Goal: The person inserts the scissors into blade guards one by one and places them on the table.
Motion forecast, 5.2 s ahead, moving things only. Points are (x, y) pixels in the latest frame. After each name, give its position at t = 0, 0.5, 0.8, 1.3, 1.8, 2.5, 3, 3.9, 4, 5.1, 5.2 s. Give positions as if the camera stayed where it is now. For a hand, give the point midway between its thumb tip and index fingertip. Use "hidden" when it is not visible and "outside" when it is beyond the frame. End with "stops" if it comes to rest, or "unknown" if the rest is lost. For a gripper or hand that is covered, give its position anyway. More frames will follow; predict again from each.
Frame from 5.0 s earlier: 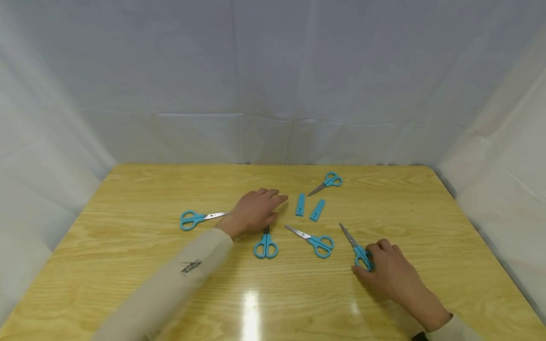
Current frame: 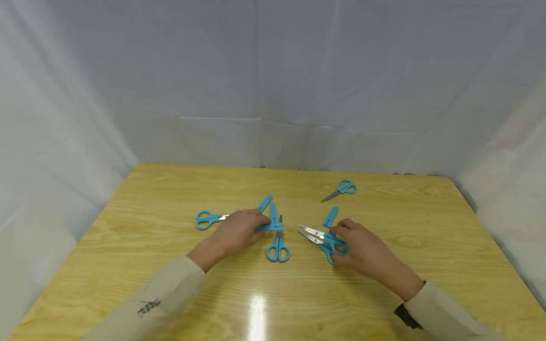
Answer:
blue-handled scissors: (326, 238) (324, 240) (321, 239) (314, 240) (311, 242) (297, 242) (297, 241) (294, 245) (294, 245) (290, 248) (289, 248)
blue blade guard: (270, 227) (268, 229) (267, 231) (267, 235) (268, 238) (275, 242) (277, 242) (276, 244) (276, 244) (271, 247) (270, 248)
left hand: (261, 227) (259, 228) (259, 231) (259, 234) (259, 238) (266, 242) (267, 244) (265, 246) (264, 246) (259, 249) (254, 249)
right hand: (323, 240) (320, 240) (317, 239) (310, 240) (307, 241) (295, 239) (294, 238) (291, 242) stops

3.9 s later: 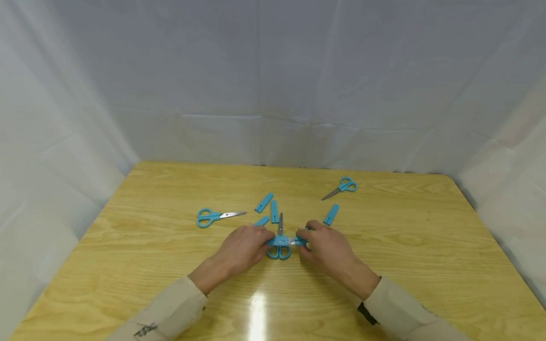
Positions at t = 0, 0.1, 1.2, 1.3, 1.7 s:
blue-handled scissors: (294, 242) (294, 243) (290, 246) (290, 246) (300, 233)
blue blade guard: (276, 242) (276, 242) (272, 245) (271, 246) (253, 232)
left hand: (265, 244) (265, 244) (260, 247) (254, 246) (243, 231)

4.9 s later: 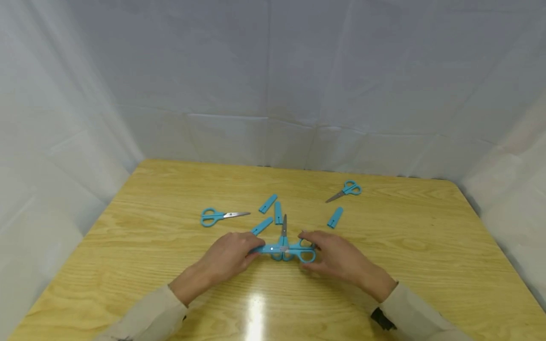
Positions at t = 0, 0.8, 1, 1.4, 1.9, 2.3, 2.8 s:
blue-handled scissors: (291, 250) (290, 252) (290, 252) (288, 251) (295, 249) (299, 249) (320, 237)
blue blade guard: (270, 249) (272, 251) (273, 251) (275, 252) (282, 249) (287, 248) (301, 230)
left hand: (257, 249) (258, 252) (260, 251) (261, 251) (270, 248) (275, 248) (278, 230)
right hand: (293, 248) (292, 250) (291, 251) (289, 251) (295, 252) (299, 253) (319, 243)

